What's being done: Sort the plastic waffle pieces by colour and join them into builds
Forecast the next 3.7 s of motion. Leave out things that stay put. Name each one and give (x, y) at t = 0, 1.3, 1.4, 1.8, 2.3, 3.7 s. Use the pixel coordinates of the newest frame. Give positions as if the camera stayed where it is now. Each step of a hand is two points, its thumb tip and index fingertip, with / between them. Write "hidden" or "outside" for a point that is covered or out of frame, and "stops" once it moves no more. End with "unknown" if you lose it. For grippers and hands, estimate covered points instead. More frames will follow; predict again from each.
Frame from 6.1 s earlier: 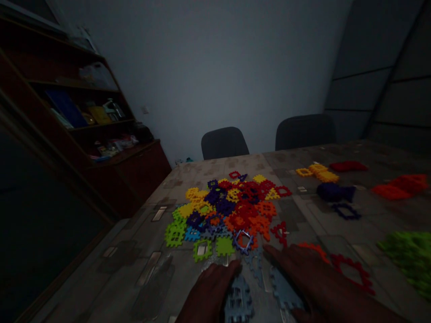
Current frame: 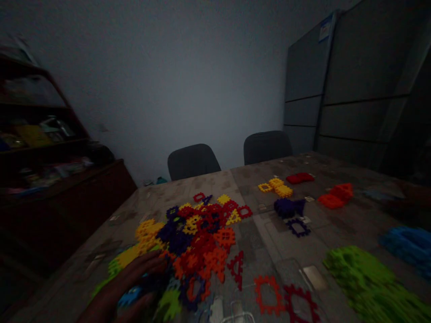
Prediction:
purple open square frame: (197, 289) (197, 289) (197, 289) (197, 289) (197, 289) outside
left hand: (150, 290)/(160, 265) (144, 225)/(144, 220) (150, 230)/(150, 224) (154, 267)/(161, 252) (98, 293)/(109, 278) outside

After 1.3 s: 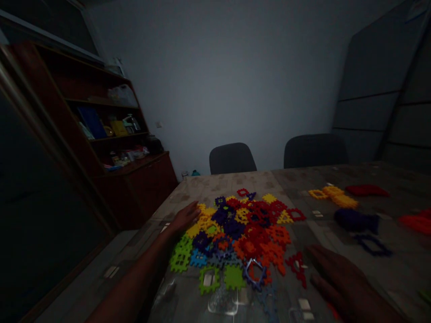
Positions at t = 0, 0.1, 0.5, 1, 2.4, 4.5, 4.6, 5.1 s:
purple open square frame: (255, 273) (255, 273) (255, 273) (255, 273) outside outside outside outside
purple waffle square: (201, 240) (201, 240) (201, 240) (201, 240) (201, 240) (221, 289) stops
left hand: (201, 206)/(199, 202) (205, 210)/(204, 206) (218, 241)/(218, 231) (180, 247)/(180, 240) outside (204, 308)/(227, 272) stops
right hand: (314, 274)/(303, 252) (311, 278)/(300, 254) (299, 288)/(287, 261) (323, 273)/(315, 254) outside/(286, 274) outside outside outside

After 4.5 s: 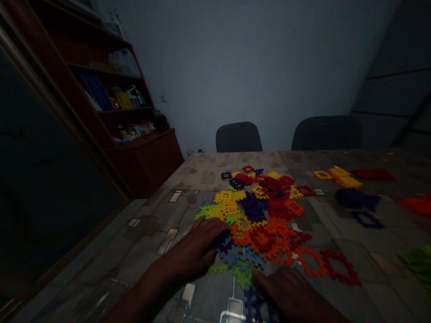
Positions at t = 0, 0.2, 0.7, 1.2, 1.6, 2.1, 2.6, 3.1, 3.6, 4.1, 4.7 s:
purple open square frame: (259, 305) (259, 304) (262, 307) (283, 290) (298, 278) stops
purple waffle square: (224, 242) (224, 242) (223, 242) (220, 249) (231, 269) (246, 297) stops
purple square with a window: hidden hidden hidden hidden (225, 241) (222, 242) (219, 244) (217, 235) (241, 270) (255, 299) hidden
left hand: (210, 251)/(231, 229) (212, 250)/(230, 229) (212, 251)/(231, 229) (227, 267)/(232, 227) (254, 318)/(264, 292) (244, 275)/(247, 234) (229, 254)/(234, 230) (222, 241)/(227, 220) (237, 291)/(247, 244) (256, 319)/(267, 281) (295, 292)/(324, 272)
right hand: (269, 305)/(250, 275) (268, 299)/(249, 267) (268, 294)/(247, 272) unknown

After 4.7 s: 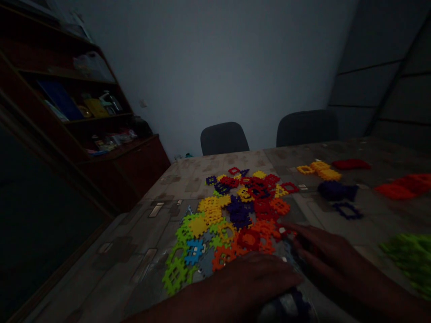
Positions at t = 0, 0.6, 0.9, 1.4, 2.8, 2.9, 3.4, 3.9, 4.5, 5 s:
purple open square frame: (291, 303) (291, 303) (291, 303) (291, 303) (291, 303) (291, 303) (291, 303) (291, 303) (278, 296) (282, 293)
purple toothed piece: hidden (238, 214) (238, 214) (236, 209) (216, 280) (217, 281) (214, 301) hidden hidden hidden
left hand: (282, 309)/(309, 283) (229, 301)/(236, 249) (233, 274)/(242, 248) (231, 213)/(236, 207) (209, 287)/(235, 263) (210, 282)/(237, 266) (223, 317)/(226, 263) outside/(232, 293) outside/(236, 297) outside/(235, 293)
right hand: (300, 251)/(282, 230) (292, 291)/(259, 264) (291, 286)/(259, 263) (292, 288)/(260, 259) (301, 304)/(261, 258) (303, 303)/(262, 258) (303, 301)/(260, 257) (294, 305)/(258, 257) (291, 305)/(257, 254) (293, 303)/(258, 252)

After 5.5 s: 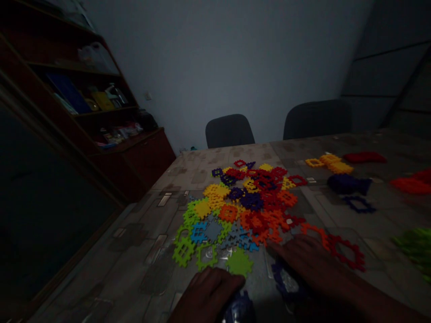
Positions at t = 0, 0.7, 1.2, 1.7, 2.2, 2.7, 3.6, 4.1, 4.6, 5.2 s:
purple waffle square: (238, 310) (238, 311) (237, 311) (239, 309) hidden hidden (237, 300) stops
left hand: outside/(245, 282) outside/(247, 284) outside/(241, 283) outside/(244, 284) (250, 207)/(248, 198) (247, 212)/(252, 182) unknown
right hand: (299, 304)/(264, 243) (301, 298)/(265, 243) (301, 300)/(265, 244) (304, 292)/(264, 243) (293, 269)/(278, 249) (295, 253)/(299, 267) (291, 258)/(297, 272) (292, 256)/(300, 273) (291, 257)/(300, 274) (297, 255)/(299, 267)

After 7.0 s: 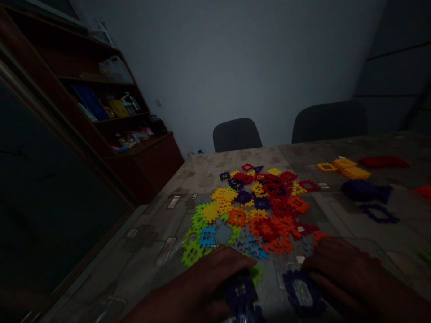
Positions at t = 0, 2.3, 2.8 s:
purple open square frame: (303, 293) (314, 272) (429, 202)
purple waffle square: (245, 314) hidden (281, 232)
right hand: (307, 271)/(314, 288) (332, 290)/(296, 235) outside/(413, 177)

